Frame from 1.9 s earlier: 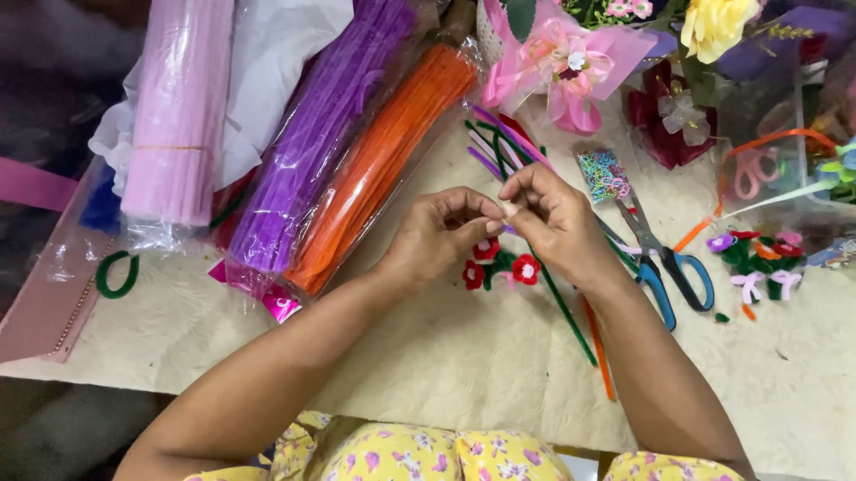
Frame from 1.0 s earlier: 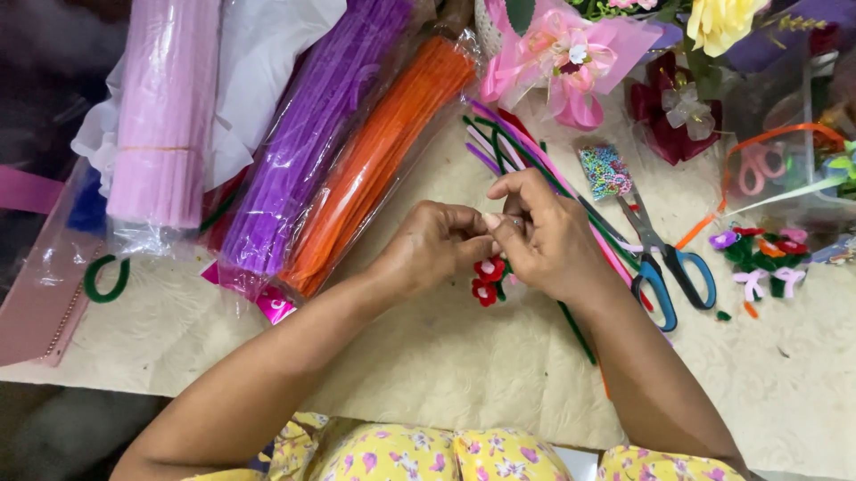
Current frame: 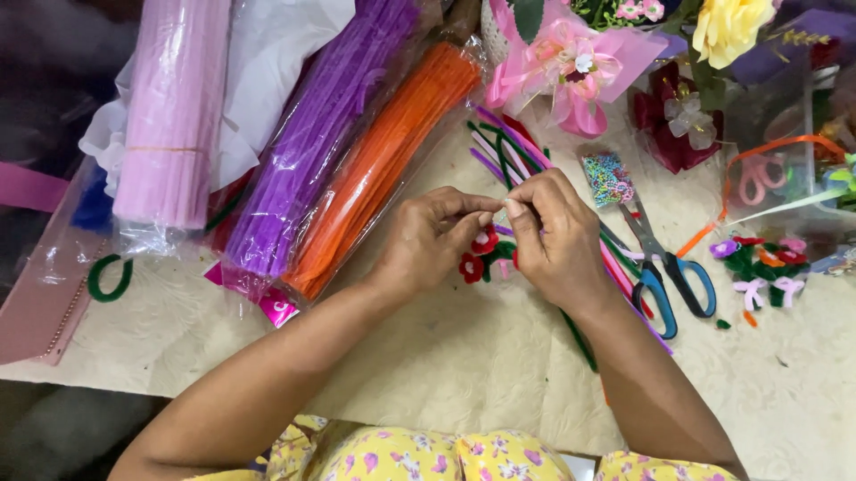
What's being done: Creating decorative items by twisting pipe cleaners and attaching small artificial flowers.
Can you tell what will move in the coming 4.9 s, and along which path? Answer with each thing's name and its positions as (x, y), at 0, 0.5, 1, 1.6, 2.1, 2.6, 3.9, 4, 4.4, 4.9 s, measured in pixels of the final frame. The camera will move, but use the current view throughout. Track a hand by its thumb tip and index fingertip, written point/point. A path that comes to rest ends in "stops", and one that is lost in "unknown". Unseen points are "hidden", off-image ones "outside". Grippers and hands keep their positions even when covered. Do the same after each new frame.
red pipe cleaner flower bouquet with bead chain: (492, 254) (491, 253) (491, 256) (490, 249) (489, 241) (487, 239) stops
left hand: (486, 215)/(498, 206) (486, 213)/(497, 205) (494, 213)/(502, 205) (494, 212)/(499, 206) (489, 205)/(501, 194) (481, 205)/(498, 180) (483, 205)/(499, 186) (481, 210)/(492, 174) (478, 204)/(488, 190) (478, 203)/(481, 178)
right hand: (513, 196)/(508, 202) (500, 209)/(503, 223) (506, 211)/(503, 221) (506, 216)/(500, 216) (513, 213)/(506, 216) (507, 210)/(507, 214) (512, 201)/(507, 204) (512, 201)/(509, 204) (511, 202)/(508, 206) (503, 203)/(502, 208)

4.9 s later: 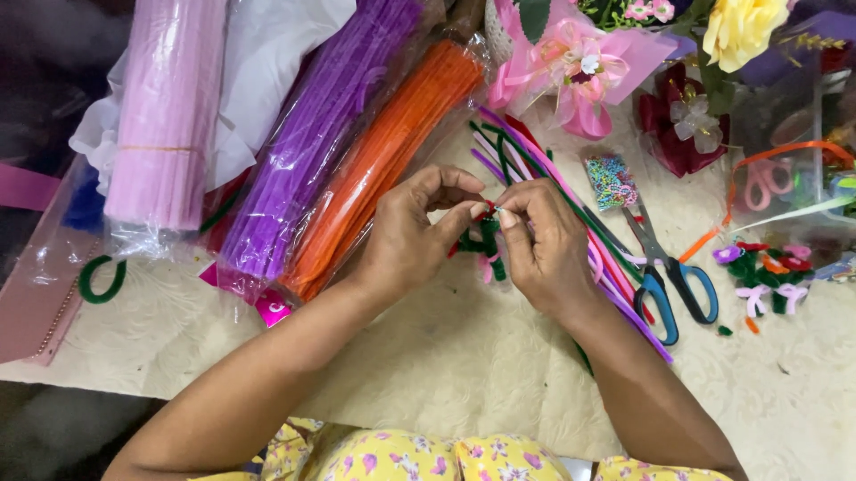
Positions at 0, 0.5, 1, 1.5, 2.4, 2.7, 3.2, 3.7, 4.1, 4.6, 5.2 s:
red pipe cleaner flower bouquet with bead chain: (484, 240) (485, 241) (484, 243) (483, 245) (484, 253) (486, 254) (489, 255) (485, 263) (491, 271) (500, 248) (500, 229)
left hand: (479, 206)/(483, 182) (483, 211)/(479, 201) (481, 216)/(479, 209) (475, 223)/(476, 215) (478, 236)/(482, 237) (479, 236)/(483, 237) (481, 229)/(490, 237) (485, 222)/(489, 235) (490, 223)/(494, 233) (504, 230)/(510, 233) (514, 245)/(519, 245)
right hand: (505, 208)/(504, 212) (503, 215)/(500, 220) (502, 218)/(501, 226) (502, 219)/(502, 229) (500, 223)/(501, 235) (504, 222)/(503, 233) (508, 221)/(505, 232) (517, 224)/(514, 230) (515, 224)/(516, 227) (519, 232)/(515, 237) (523, 234)/(513, 248)

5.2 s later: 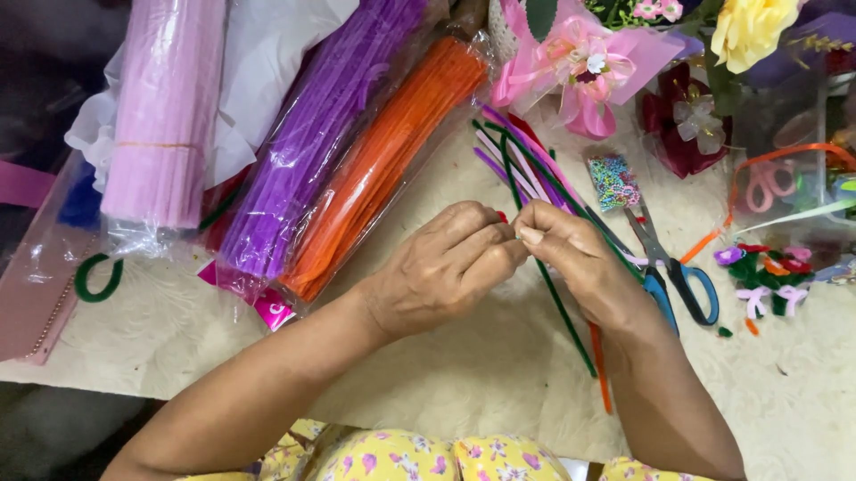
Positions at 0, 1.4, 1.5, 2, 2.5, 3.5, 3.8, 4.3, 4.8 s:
red pipe cleaner flower bouquet with bead chain: (503, 230) (505, 233) (505, 233) (512, 284) (514, 283) (506, 262) (506, 267) (490, 271) (515, 272)
left hand: (518, 247)/(523, 246) (513, 245)/(516, 246) (507, 237)/(512, 237) (509, 227)/(521, 223) (509, 241)/(513, 251) (511, 246)/(518, 245) (510, 248)/(517, 245) (515, 248)/(512, 244) (507, 231)/(511, 201)
right hand: (526, 235)/(515, 249) (527, 232)/(522, 242) (528, 232)/(523, 241) (533, 239)/(529, 256) (531, 244)/(532, 254) (527, 241)/(524, 248) (530, 236)/(528, 241) (526, 228)/(523, 249) (548, 210)/(541, 218)

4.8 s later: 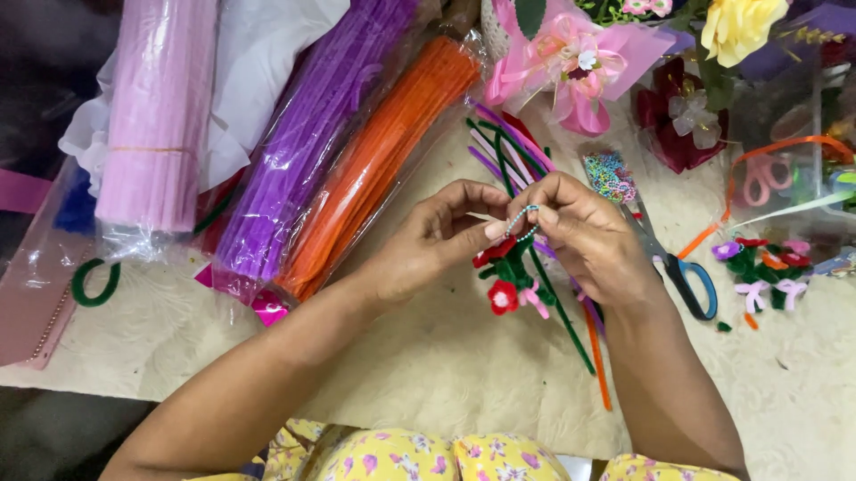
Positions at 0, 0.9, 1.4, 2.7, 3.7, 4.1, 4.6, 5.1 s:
red pipe cleaner flower bouquet with bead chain: (511, 270) (513, 218) (499, 214) (501, 210) (515, 221) (538, 223) (526, 221) (531, 232)
left hand: (501, 229)/(506, 199) (496, 208)/(508, 194) (485, 245)/(492, 187) (476, 233)/(496, 186) (488, 242)/(501, 180) (488, 251)/(520, 207) (507, 257)/(521, 232) (500, 256)/(515, 240)
right hand: (542, 208)/(535, 216) (533, 167)/(531, 173) (528, 168)/(526, 172) (545, 182)/(546, 184) (566, 174)/(561, 179) (602, 160)/(594, 167) (583, 163)/(578, 170) (594, 174)/(586, 180)

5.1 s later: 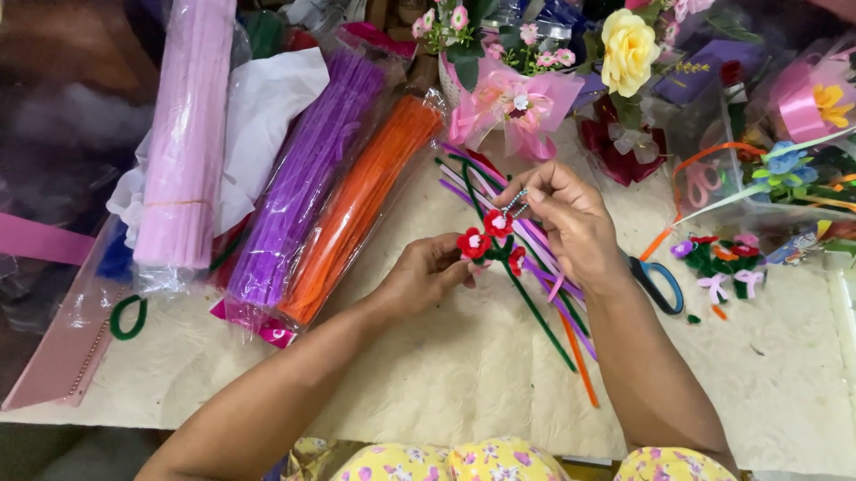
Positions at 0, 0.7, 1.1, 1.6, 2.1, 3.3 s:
red pipe cleaner flower bouquet with bead chain: (494, 243) (640, 200) (653, 214) (629, 214) (624, 217) (630, 212)
small clear bag of colorful bead chains: (568, 198) (568, 198) (568, 198) (573, 194) (546, 207) (537, 204)
loose bunch of multicolored pipe cleaners: (527, 246) (527, 246) (527, 246) (527, 246) (549, 271) (535, 265)
left hand: (473, 268)/(485, 254) (482, 272)/(496, 251) (535, 288)/(557, 268) (564, 234)/(579, 210) (545, 245)/(553, 215) (580, 301)/(588, 251)
right hand: (532, 189)/(529, 194) (682, 145)/(686, 144) (637, 162)/(636, 164) (604, 169)/(612, 156) (614, 175)/(615, 168) (747, 263)/(740, 261)

